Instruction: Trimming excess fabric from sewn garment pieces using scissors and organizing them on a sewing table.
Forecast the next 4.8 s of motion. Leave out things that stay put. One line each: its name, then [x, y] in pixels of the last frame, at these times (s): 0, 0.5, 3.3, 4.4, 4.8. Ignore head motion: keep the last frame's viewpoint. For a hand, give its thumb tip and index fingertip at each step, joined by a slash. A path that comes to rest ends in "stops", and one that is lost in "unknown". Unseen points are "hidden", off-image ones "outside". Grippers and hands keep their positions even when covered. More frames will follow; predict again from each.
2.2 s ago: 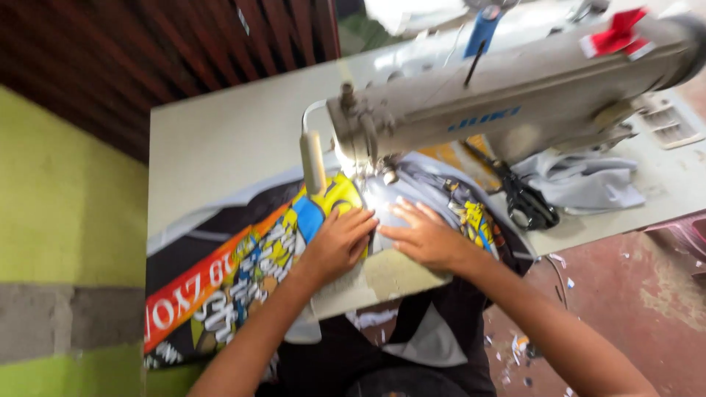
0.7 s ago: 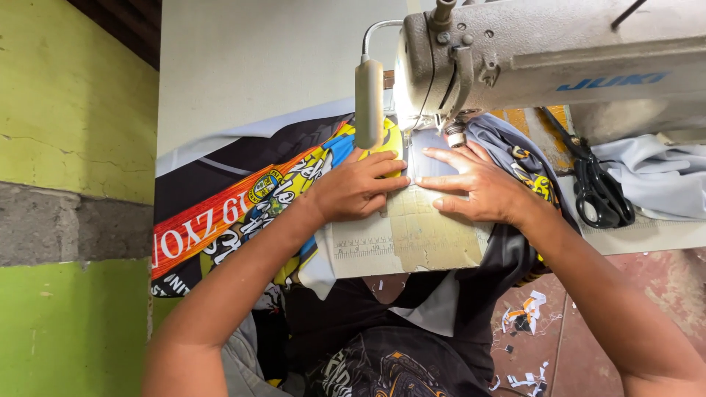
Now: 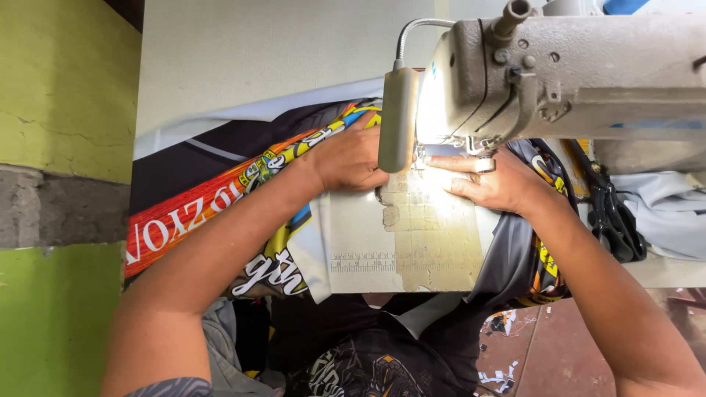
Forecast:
colorful printed jersey: [309, 149] [306, 145] [269, 155] [266, 190] [272, 192]
black tailor's scissors: [607, 207] [607, 207] [607, 207] [603, 206] [566, 224]
left hand: [391, 168]/[406, 161] [391, 153]/[391, 151] [345, 93]/[348, 68] [344, 192]/[333, 164] [343, 192]/[331, 168]
right hand: [447, 186]/[435, 166] [441, 158]/[432, 145] [497, 177]/[507, 158] [603, 252]/[630, 231] [570, 269]/[589, 252]

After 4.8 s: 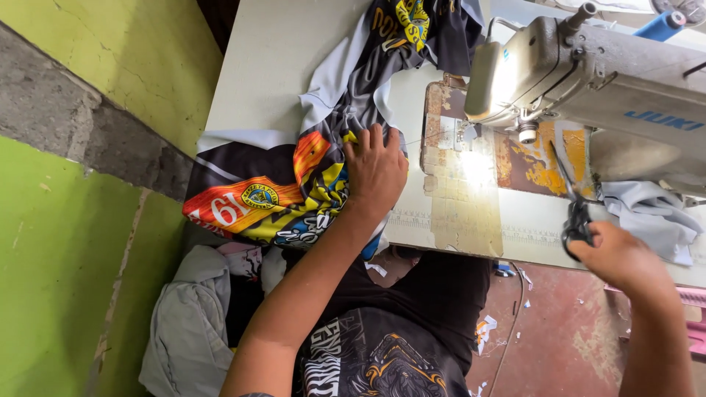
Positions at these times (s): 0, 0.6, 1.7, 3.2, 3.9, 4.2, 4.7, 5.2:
colorful printed jersey: [336, 143] [333, 143] [375, 151] [381, 150] [383, 154] [377, 150] [360, 154] [358, 155]
black tailor's scissors: [575, 206] [439, 216] [424, 234] [407, 237] [420, 257] [530, 252] [566, 175] [573, 185]
left hand: [399, 152]/[393, 131] [400, 153]/[389, 134] [384, 166]/[384, 148] [386, 169]/[397, 158] [387, 166]/[393, 153] [381, 158]/[368, 127] [308, 135]/[301, 111] [266, 132]/[248, 106]
right hand: [575, 244]/[588, 236] [451, 223]/[446, 248] [442, 249]/[416, 270] [407, 254]/[403, 270] [422, 277]/[421, 284] [530, 271]/[522, 274] [574, 203]/[583, 190] [452, 192]/[470, 206]

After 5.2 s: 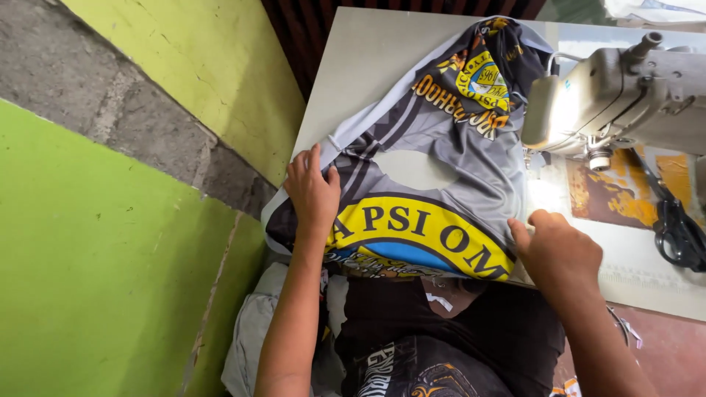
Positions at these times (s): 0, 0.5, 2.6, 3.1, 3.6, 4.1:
colorful printed jersey: [414, 187] [412, 182] hidden [364, 161] [466, 235] [427, 212]
left hand: [332, 168]/[318, 147] [327, 139]/[327, 140] unknown
right hand: [510, 224]/[532, 239] [514, 218]/[520, 227] unknown

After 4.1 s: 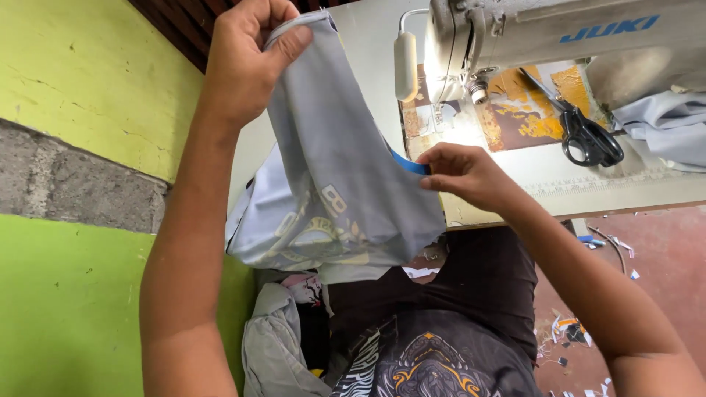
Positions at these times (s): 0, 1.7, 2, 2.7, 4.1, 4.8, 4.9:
black tailor's scissors: [577, 124] [577, 124] [574, 126] [544, 263] [502, 240] [482, 232] [476, 229]
left hand: [310, 27]/[296, 37] [375, 128]/[369, 108] stops
right hand: [422, 184]/[418, 171] [490, 174]/[495, 164] [594, 158]/[602, 139] [583, 322]/[585, 305] [549, 294]/[545, 273] [506, 297]/[523, 270] [497, 295]/[526, 266]

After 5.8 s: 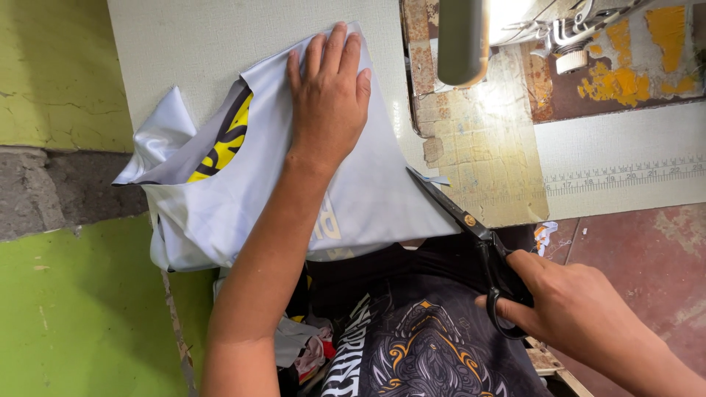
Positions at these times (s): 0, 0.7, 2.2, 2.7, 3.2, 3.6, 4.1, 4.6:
colorful printed jersey: [298, 171] [299, 171] [275, 202] [271, 232] [268, 261] [300, 164] [296, 167] [317, 176]
black tailor's scissors: [485, 243] [474, 242] [658, 113] stops
left hand: [366, 75]/[356, 36] [367, 74]/[358, 36] outside/[157, 52] unknown
right hand: [489, 307]/[525, 286] [470, 302]/[497, 276] [389, 257]/[383, 201] unknown

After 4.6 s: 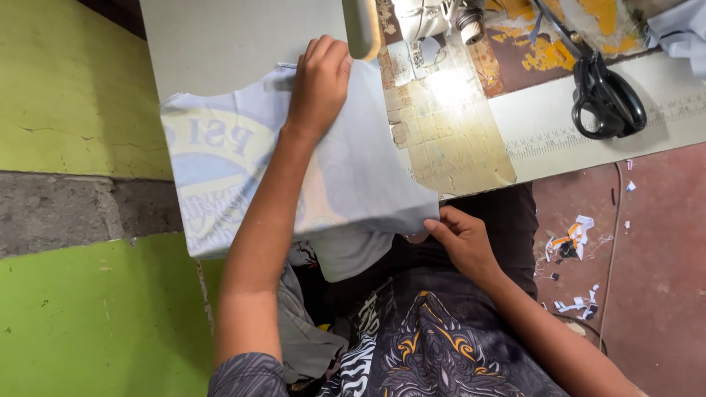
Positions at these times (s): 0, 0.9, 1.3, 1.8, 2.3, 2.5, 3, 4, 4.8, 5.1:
colorful printed jersey: [303, 171] [301, 162] [302, 162] [305, 163] [300, 172] [298, 172] [302, 163] [289, 157] [280, 158] [280, 160]
black tailor's scissors: [593, 75] [593, 75] [593, 75] [593, 75] [593, 75] [593, 75] [593, 75] [593, 77] [558, 237] [536, 224]
left hand: [344, 59]/[343, 68] [336, 59]/[335, 60] [338, 64]/[337, 60] [338, 64]/[336, 61] [340, 73]/[343, 70] [353, 98]/[346, 67] [355, 82]/[339, 50] [354, 91]/[333, 55] stops
right hand: [428, 222]/[426, 227] [431, 219]/[435, 217] [433, 220]/[437, 218] [432, 226]/[436, 222] [433, 228]/[435, 222] [431, 228]/[439, 211] [433, 212]/[443, 196] [596, 124]/[616, 94] [584, 279]/[596, 261] [564, 268]/[574, 243]

